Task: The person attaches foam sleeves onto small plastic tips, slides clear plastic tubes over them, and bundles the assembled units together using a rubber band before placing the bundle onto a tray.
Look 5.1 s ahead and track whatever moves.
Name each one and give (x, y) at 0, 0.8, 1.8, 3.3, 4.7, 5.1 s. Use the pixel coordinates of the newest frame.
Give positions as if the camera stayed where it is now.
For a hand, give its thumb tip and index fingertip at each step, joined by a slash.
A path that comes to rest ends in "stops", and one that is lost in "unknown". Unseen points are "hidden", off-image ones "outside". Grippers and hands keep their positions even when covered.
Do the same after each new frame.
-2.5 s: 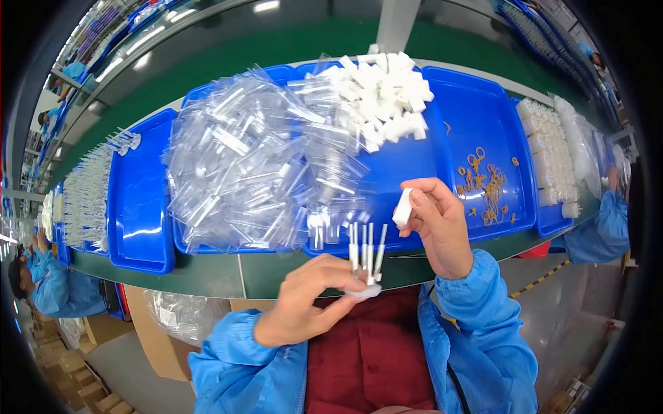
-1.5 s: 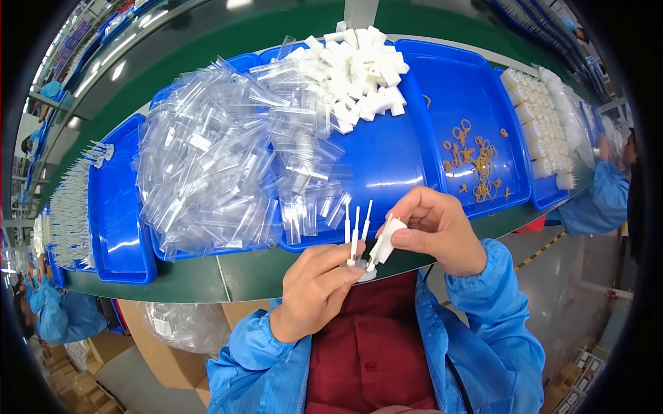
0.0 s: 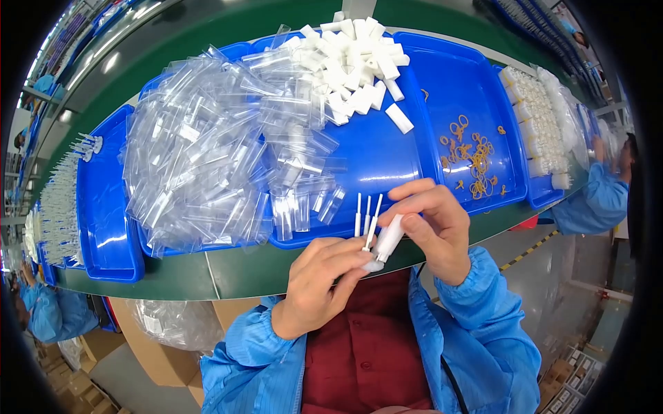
white pronged plastic holder assembly: (371, 246) (364, 235) (371, 253) (363, 237) (359, 233) (359, 233)
white foam sleeve: (399, 118) (394, 162) (377, 253) hidden hidden hidden
white foam sleeve: hidden hidden hidden (366, 150) (380, 194) (378, 230)
left hand: (366, 267)/(370, 252) (357, 256)/(362, 236) (353, 264)/(360, 253) (359, 275)/(381, 257) (353, 267)/(372, 254) (354, 267)/(370, 254)
right hand: (403, 221)/(398, 209) (390, 182)/(385, 161) (388, 246)/(387, 236) (386, 179)/(383, 176) (386, 179)/(379, 161) (376, 214)/(379, 207)

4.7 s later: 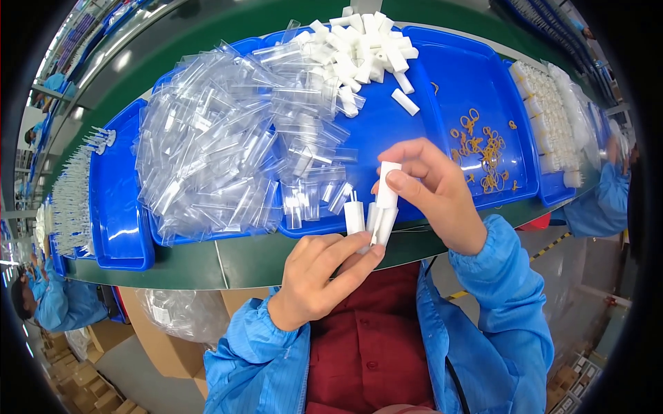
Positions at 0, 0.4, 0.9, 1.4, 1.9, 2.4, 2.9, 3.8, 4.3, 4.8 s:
white pronged plastic holder assembly: (368, 225) (367, 224) (377, 219) (379, 227) (361, 228) (369, 219) (369, 217) (381, 216) (395, 216) (384, 238)
white foam sleeve: (388, 184) (387, 220) hidden hidden hidden hidden hidden hidden hidden hidden
clear plastic tube: hidden hidden hidden hidden hidden (412, 183) (411, 203) (412, 213) (413, 227) (386, 250)
left hand: (361, 259)/(380, 246) (363, 259)/(378, 246) (380, 256)/(368, 224) (386, 248)/(386, 229) (367, 253)/(360, 231) (372, 243)/(365, 217) (372, 235)/(361, 211) (390, 236)/(388, 211) (383, 249)/(389, 233) (384, 269)/(389, 237)
right hand: (394, 170)/(388, 152) (384, 205)/(388, 198) (398, 219)/(406, 203) (395, 250)/(398, 229) (371, 158)/(361, 145) (415, 190)/(414, 147) (405, 207)/(421, 180) (407, 218)/(421, 189) (405, 235)/(418, 202) (395, 262)/(396, 219)

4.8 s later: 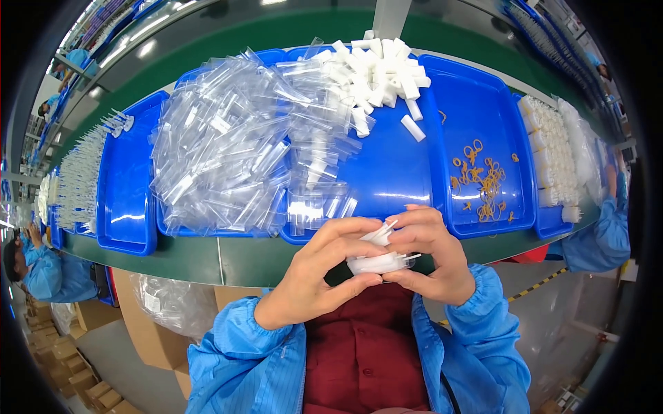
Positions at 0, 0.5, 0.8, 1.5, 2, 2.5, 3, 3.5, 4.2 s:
white pronged plastic holder assembly: (379, 253) (349, 247) (362, 232) (363, 219) (361, 224) (362, 223) (364, 225) (363, 222) (383, 232)
clear plastic tube: (379, 264) (355, 259) hidden hidden hidden hidden hidden hidden hidden
clear plastic tube: hidden hidden (418, 192) (450, 197) (422, 189) (398, 206) (394, 226) (401, 228) (396, 241)
left hand: (376, 281)/(383, 251) (350, 271)/(349, 248) (362, 257)/(362, 231) (365, 243)/(360, 218) (361, 248)/(357, 224) (358, 246)/(356, 222) (361, 243)/(359, 224) (363, 244)/(361, 226) (366, 258)/(369, 241)
right hand: (387, 276)/(392, 235) (357, 196)/(345, 177) (412, 180)/(405, 148) (431, 211)/(445, 183) (432, 184)/(427, 166) (407, 207)/(400, 174) (393, 225)/(396, 203) (400, 229)/(400, 213) (397, 240)/(411, 213)

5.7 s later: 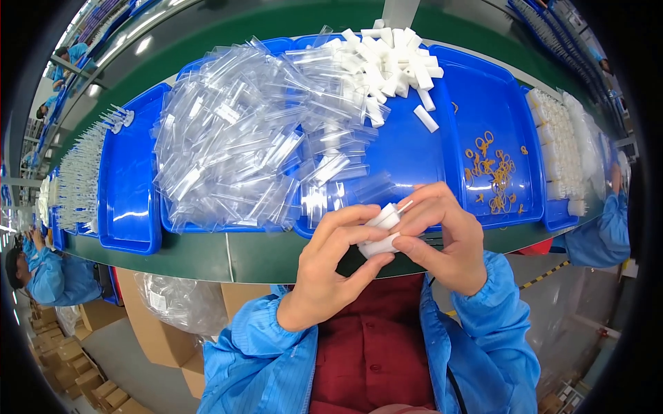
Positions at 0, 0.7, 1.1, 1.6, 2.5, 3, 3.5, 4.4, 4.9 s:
white pronged plastic holder assembly: (381, 233) (373, 233) (375, 227) (380, 220) (385, 223) (395, 219) (396, 229) (356, 213) (358, 206)
clear plastic tube: hidden (396, 172) (428, 181) (420, 211) (420, 221) (426, 216) (412, 241) hidden hidden
left hand: (386, 257)/(383, 231) (368, 257)/(363, 234) (371, 251)/(366, 229) (376, 242)/(370, 218) (383, 234)/(384, 220) (382, 241)/(381, 216) (381, 257)/(368, 229) (360, 243)/(348, 216) (355, 230)/(347, 204)
right hand: (398, 242)/(404, 230) (419, 175)/(403, 159) (432, 186)/(424, 144) (420, 215)/(433, 190) (411, 227)/(427, 206) (426, 211)/(438, 190) (404, 251)/(425, 214) (410, 201)/(407, 185) (407, 205)/(399, 189)

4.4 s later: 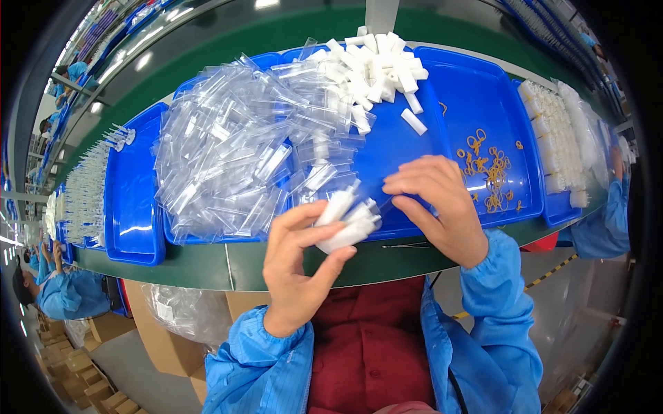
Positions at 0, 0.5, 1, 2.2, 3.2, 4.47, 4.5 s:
white pronged plastic holder assembly: (345, 220) (345, 213) (373, 222) (380, 227) (391, 229) (362, 229) (363, 228)
clear plastic tube: hidden hidden (424, 188) (409, 226) (404, 240) hidden hidden
left hand: (351, 249)/(337, 224) (344, 237)/(334, 212) (370, 246)/(365, 225) (378, 241)/(378, 228) (373, 260)/(362, 230) (362, 254)/(354, 230) (364, 253)/(356, 229)
right hand: (399, 206)/(395, 190) (400, 210)/(390, 195) (424, 191)/(433, 154) (400, 231)/(423, 199) (401, 254)/(414, 218) (405, 193)/(415, 157) (408, 194)/(421, 155)

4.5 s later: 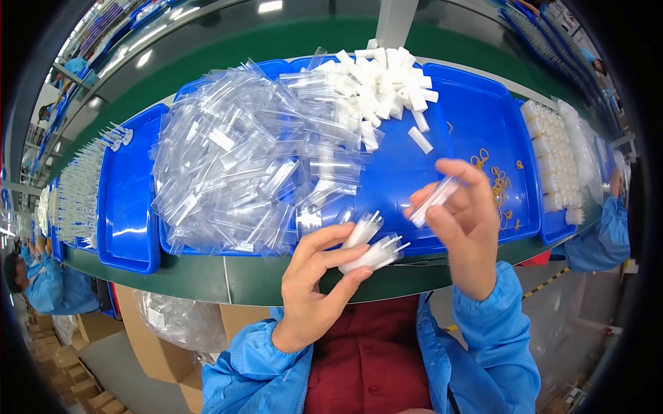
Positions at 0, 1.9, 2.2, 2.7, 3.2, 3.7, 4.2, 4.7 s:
white pronged plastic holder assembly: (368, 246) (402, 246) (404, 246) (392, 256) (399, 277) (374, 239) (388, 218) (400, 237)
clear plastic tube: (433, 202) (416, 251) (419, 253) hidden hidden hidden hidden hidden
tan rubber band: hidden hidden hidden hidden hidden (490, 185) (437, 222) (443, 228)
left hand: (367, 271)/(361, 248) (390, 273)/(393, 245) (380, 276)/(381, 251) (405, 287)/(392, 215) (419, 301)/(415, 275) (411, 253)/(398, 228) (429, 225)/(414, 212) (412, 240)/(409, 223)
right hand: (416, 215)/(430, 175) (419, 251)/(428, 224) (418, 257)/(427, 229) (406, 273)/(407, 242) (400, 319)/(412, 248) (495, 189)/(499, 185) (446, 216)/(444, 215) (513, 202)/(503, 234)

